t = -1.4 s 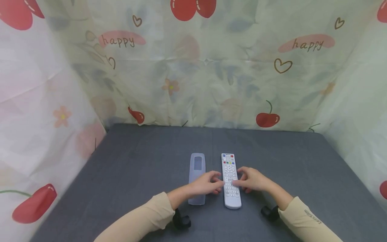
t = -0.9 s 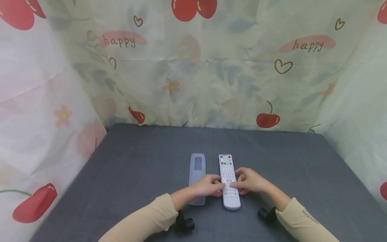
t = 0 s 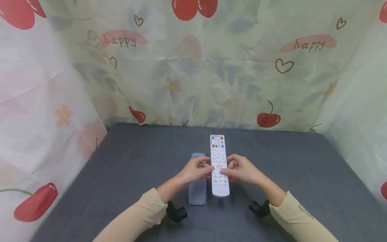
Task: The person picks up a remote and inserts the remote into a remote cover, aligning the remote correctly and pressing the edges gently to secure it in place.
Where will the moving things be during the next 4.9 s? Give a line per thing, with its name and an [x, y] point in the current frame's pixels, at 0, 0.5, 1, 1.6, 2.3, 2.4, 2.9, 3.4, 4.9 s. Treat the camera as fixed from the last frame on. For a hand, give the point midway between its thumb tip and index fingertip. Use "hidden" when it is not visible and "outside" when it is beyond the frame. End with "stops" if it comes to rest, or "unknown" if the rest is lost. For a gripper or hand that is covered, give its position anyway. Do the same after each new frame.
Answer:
white remote control: [219, 165] [217, 161] [216, 156] [215, 154] [218, 148] [216, 148] [215, 155] [214, 157] [212, 157]
left hand: [212, 162] [210, 156] [209, 152] [208, 149] [208, 148] [208, 147] [207, 147] stops
right hand: [222, 165] [221, 160] [219, 155] [217, 153] [220, 147] [219, 148] [218, 151] [221, 147] [214, 152]

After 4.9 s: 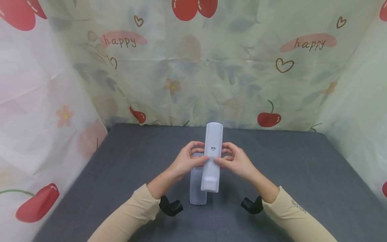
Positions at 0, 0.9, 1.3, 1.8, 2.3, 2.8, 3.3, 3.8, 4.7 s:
white remote control: [212, 157] [215, 157] [216, 156] [215, 154] [217, 148] [216, 147] [215, 149] [213, 149] [209, 149]
left hand: [206, 150] [192, 162] [192, 170] [192, 172] [192, 172] [192, 171] [192, 171] [192, 171] [192, 165]
right hand: [215, 152] [217, 153] [218, 151] [218, 150] [220, 145] [219, 146] [218, 148] [215, 148] [212, 147]

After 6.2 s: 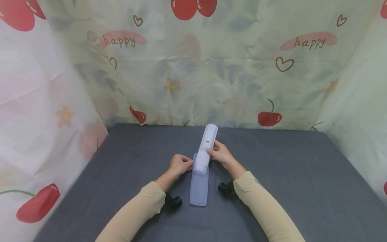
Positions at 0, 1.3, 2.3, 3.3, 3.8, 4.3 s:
white remote control: [206, 149] [205, 145] [209, 142] [207, 137] stops
translucent silicone remote cover: [200, 179] [202, 178] [211, 183] [208, 176] [209, 175] [212, 175]
left hand: [192, 161] [196, 157] [206, 156] [203, 150] [205, 148] [206, 148]
right hand: [208, 144] [207, 139] [212, 137] [216, 157] [217, 155] [218, 151]

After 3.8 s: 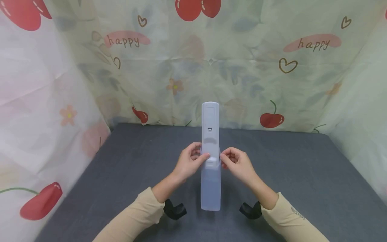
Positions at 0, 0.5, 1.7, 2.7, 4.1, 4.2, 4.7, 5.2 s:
white remote control: [210, 136] [212, 137] [223, 138] [220, 141] [211, 140] [212, 140] [213, 140] [215, 142]
right hand: [219, 156] [221, 152] [222, 143] [220, 145] [220, 154] [221, 154] [223, 149] [223, 148]

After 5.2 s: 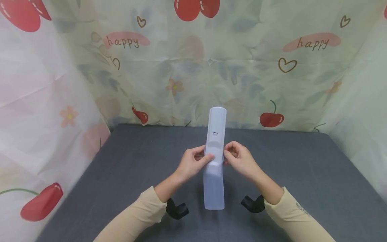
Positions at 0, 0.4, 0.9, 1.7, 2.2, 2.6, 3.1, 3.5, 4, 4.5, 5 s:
white remote control: [215, 142] [220, 144] [223, 141] [219, 145] [218, 146] [217, 146] [211, 143] [212, 144] [213, 147] [213, 147] [216, 151]

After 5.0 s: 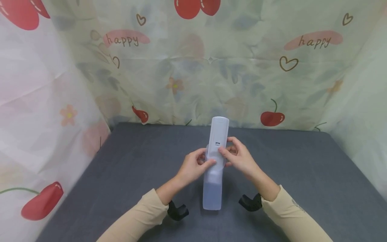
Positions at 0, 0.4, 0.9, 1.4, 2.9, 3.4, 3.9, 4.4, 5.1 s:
right hand: [219, 144] [223, 141] [220, 143] [218, 143] [220, 155] [221, 152] [221, 151] [220, 146] [222, 139]

